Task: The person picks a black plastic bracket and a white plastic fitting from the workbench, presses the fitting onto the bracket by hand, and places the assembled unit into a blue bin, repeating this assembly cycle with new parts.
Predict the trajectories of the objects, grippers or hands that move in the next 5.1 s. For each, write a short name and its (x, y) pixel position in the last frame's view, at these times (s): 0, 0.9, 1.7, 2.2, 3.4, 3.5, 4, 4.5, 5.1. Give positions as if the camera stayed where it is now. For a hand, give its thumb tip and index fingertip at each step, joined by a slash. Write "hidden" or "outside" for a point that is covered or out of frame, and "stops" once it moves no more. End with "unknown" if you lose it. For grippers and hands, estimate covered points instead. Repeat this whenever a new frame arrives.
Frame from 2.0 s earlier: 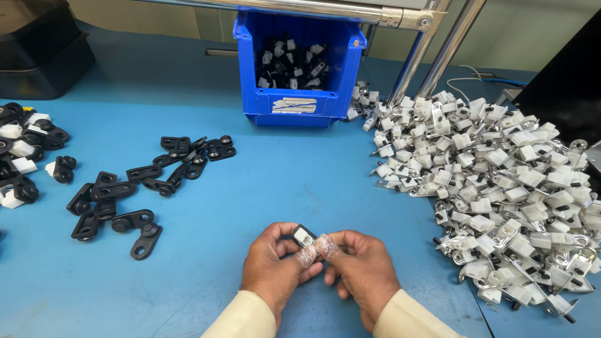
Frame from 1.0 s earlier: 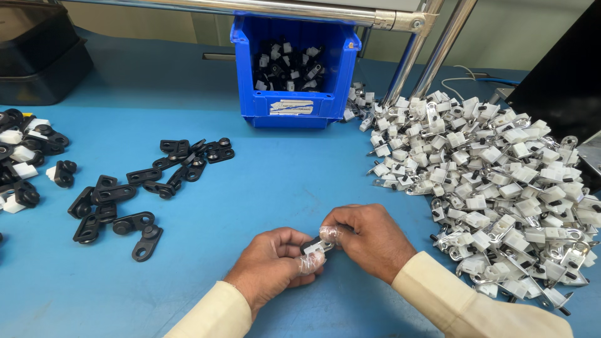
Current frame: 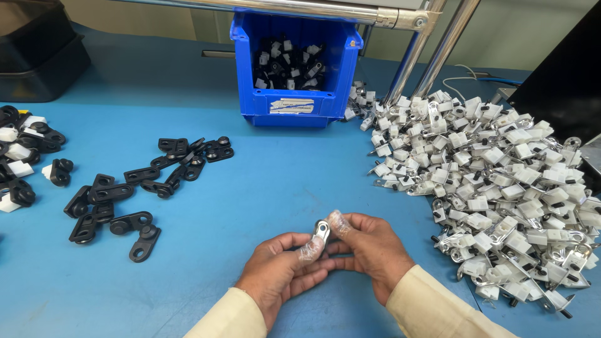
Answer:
black bracket with white fitting: (320, 237) (327, 240) (322, 236) (314, 235) (306, 83) hidden hidden hidden hidden
black plastic bracket: (145, 244) (145, 244) (145, 244) (145, 244) (145, 244) (146, 243) (152, 240) (248, 238) (246, 241)
white fitting with metal tab: hidden hidden hidden hidden hidden hidden hidden (394, 186) (346, 186)
left hand: (318, 238)/(321, 244) (325, 240)/(324, 245) (324, 238)/(321, 245) (315, 233)/(316, 243) (228, 227)/(224, 219) (186, 221)/(180, 200) (162, 254)/(145, 241) (230, 243)/(241, 222) (240, 238)/(246, 225)
right hand: (334, 217)/(327, 233) (344, 212)/(335, 228) (325, 226)/(323, 236) (330, 283)/(317, 248) (345, 115)/(342, 112) (345, 137)/(340, 134) (401, 217)/(403, 201) (410, 185)/(404, 170) (403, 190)/(396, 178)

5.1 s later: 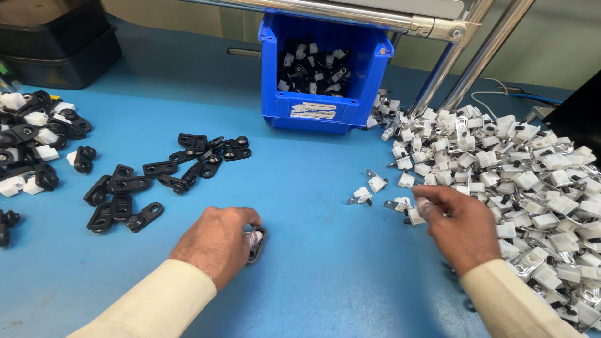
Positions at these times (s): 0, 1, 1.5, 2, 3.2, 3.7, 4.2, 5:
black plastic bracket: (256, 244) (281, 254) (282, 254) (327, 259) (318, 250) (322, 254) (316, 259) (317, 268)
white fitting with metal tab: (361, 195) (367, 215) (369, 219) (333, 237) (320, 239) (318, 234) (310, 245) (312, 257)
left hand: (250, 239)/(257, 226) (277, 249)/(270, 239) (277, 248)/(266, 243) (314, 248)/(304, 248) (322, 250)/(305, 263) (323, 250)/(305, 263) (303, 263)/(289, 260) (296, 248)/(298, 261)
right hand: (420, 205)/(414, 192) (358, 220)/(365, 204) (367, 225)/(371, 204) (335, 244)/(336, 227) (330, 244)/(324, 228) (324, 243)/(316, 223) (320, 256)/(309, 229) (321, 262)/(309, 247)

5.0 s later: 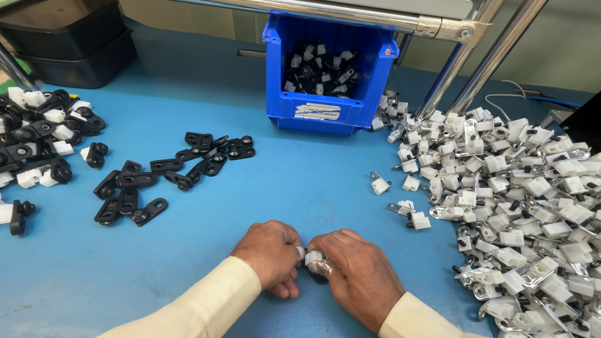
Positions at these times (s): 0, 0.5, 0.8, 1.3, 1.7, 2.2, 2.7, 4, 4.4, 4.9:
black plastic bracket: (316, 269) (315, 266) (314, 264) (310, 261) (310, 255) (307, 256) (306, 242) (310, 263) (303, 256) (298, 245)
white fitting with metal tab: (315, 258) (314, 251) (313, 248) (315, 247) (314, 246) (311, 242) (312, 233) (307, 259) (301, 253) (296, 243)
left hand: (299, 248)/(300, 262) (312, 263)/(301, 273) (321, 262)/(299, 281) (293, 248)/(302, 258) (319, 262)/(299, 277) (295, 246)/(297, 244) (310, 248)/(306, 219) (310, 270)/(309, 244) (308, 259)/(302, 240) (302, 250)/(294, 231)
right hand: (323, 264)/(311, 249) (320, 259)/(311, 233) (320, 249)/(310, 236) (319, 249)/(313, 232) (323, 250)/(312, 235) (316, 244)/(311, 228) (318, 239)/(315, 222) (317, 252)/(317, 258) (321, 263)/(317, 252) (321, 235)/(311, 246)

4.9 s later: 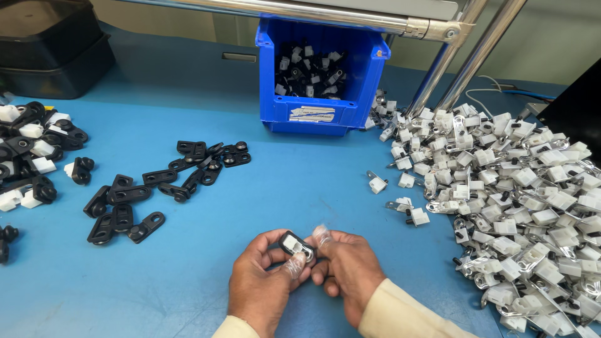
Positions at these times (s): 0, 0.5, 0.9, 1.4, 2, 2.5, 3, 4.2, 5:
black plastic bracket: (297, 248) (289, 235) (295, 240) (292, 232) (300, 239) (299, 237) (294, 240) (295, 246) (307, 252)
white fitting with metal tab: (294, 246) (288, 232) (301, 236) (285, 235) (299, 238) (299, 235) (293, 239) (294, 245) (307, 251)
left hand: (301, 252)/(291, 234) (297, 241)/(286, 230) (308, 246)/(298, 235) (284, 228)/(295, 230) (287, 232)/(297, 240) (286, 236)/(296, 241) (288, 237)/(291, 242) (292, 238)/(289, 248) (313, 263)/(306, 250)
right hand: (319, 236)/(309, 247) (310, 233)/(305, 244) (315, 230)/(311, 242) (306, 224)/(302, 238) (313, 222)/(304, 240) (306, 236)/(299, 244) (308, 266)/(302, 246) (312, 274)/(304, 241) (322, 260)/(317, 243)

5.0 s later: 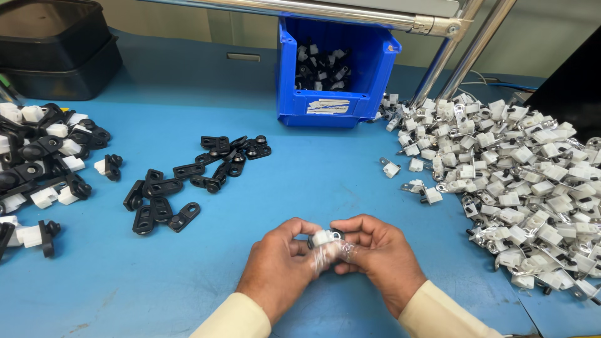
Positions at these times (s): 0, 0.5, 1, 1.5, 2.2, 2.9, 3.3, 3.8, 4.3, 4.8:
black plastic bracket: (324, 239) (326, 265) hidden hidden hidden hidden hidden hidden hidden hidden
white fitting with metal tab: (324, 238) (325, 261) hidden hidden hidden hidden hidden hidden hidden hidden
black plastic bracket: (206, 184) (206, 184) (228, 188) (250, 192) (264, 239) (273, 249) (295, 253) (314, 245) (311, 247) (307, 248)
white fitting with metal tab: (390, 169) (390, 169) (390, 169) (390, 169) (348, 220) (355, 214) (337, 219) (322, 228) (314, 235) (306, 241)
left hand: (332, 247)/(323, 236) (313, 288)/(313, 264) (222, 200)/(215, 185) (268, 207)/(248, 199) (270, 252)/(265, 217) (272, 244)/(275, 233) (288, 252)/(277, 242) (304, 238)/(294, 243) (294, 245)/(288, 253) (291, 236)/(293, 250)
right hand: (338, 246)/(331, 231) (336, 238)/(328, 232) (396, 189)/(400, 165) (390, 210)/(386, 196) (351, 225)/(351, 210) (351, 219)/(349, 205) (337, 227)/(338, 209) (323, 236)/(323, 219) (319, 245)/(318, 224) (313, 250)/(308, 232)

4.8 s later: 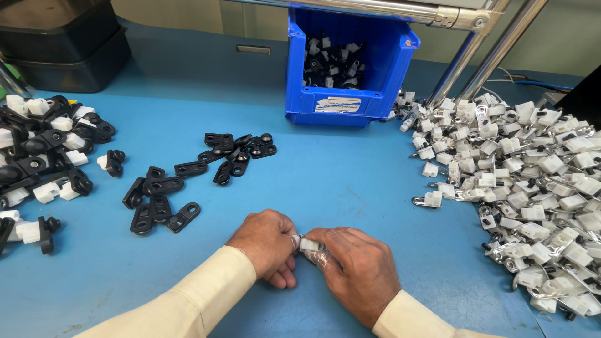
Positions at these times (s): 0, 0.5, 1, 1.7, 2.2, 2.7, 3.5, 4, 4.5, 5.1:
black plastic bracket: (310, 253) (311, 251) (307, 252) (303, 233) (300, 239) (304, 245) (309, 237) stops
white fitting with metal tab: (309, 245) (309, 238) (309, 235) (308, 225) (298, 237) (299, 241) (306, 237) (303, 232) (300, 232) (305, 241)
left hand: (295, 236)/(297, 251) (300, 250)/(294, 256) (302, 243)/(298, 260) (300, 239)/(298, 217) (306, 245)/(297, 223) (310, 252)/(303, 229) (315, 246)/(304, 221) (313, 243)/(302, 223) (311, 237)/(300, 225) (311, 237)/(306, 231)
right hand: (318, 254)/(313, 234) (315, 240)/(310, 227) (310, 240)/(302, 226) (311, 228)/(308, 211) (311, 219)/(309, 234) (304, 239)/(312, 244) (317, 234)/(315, 244) (324, 232)/(321, 245) (317, 232)/(315, 241) (322, 224)/(321, 232)

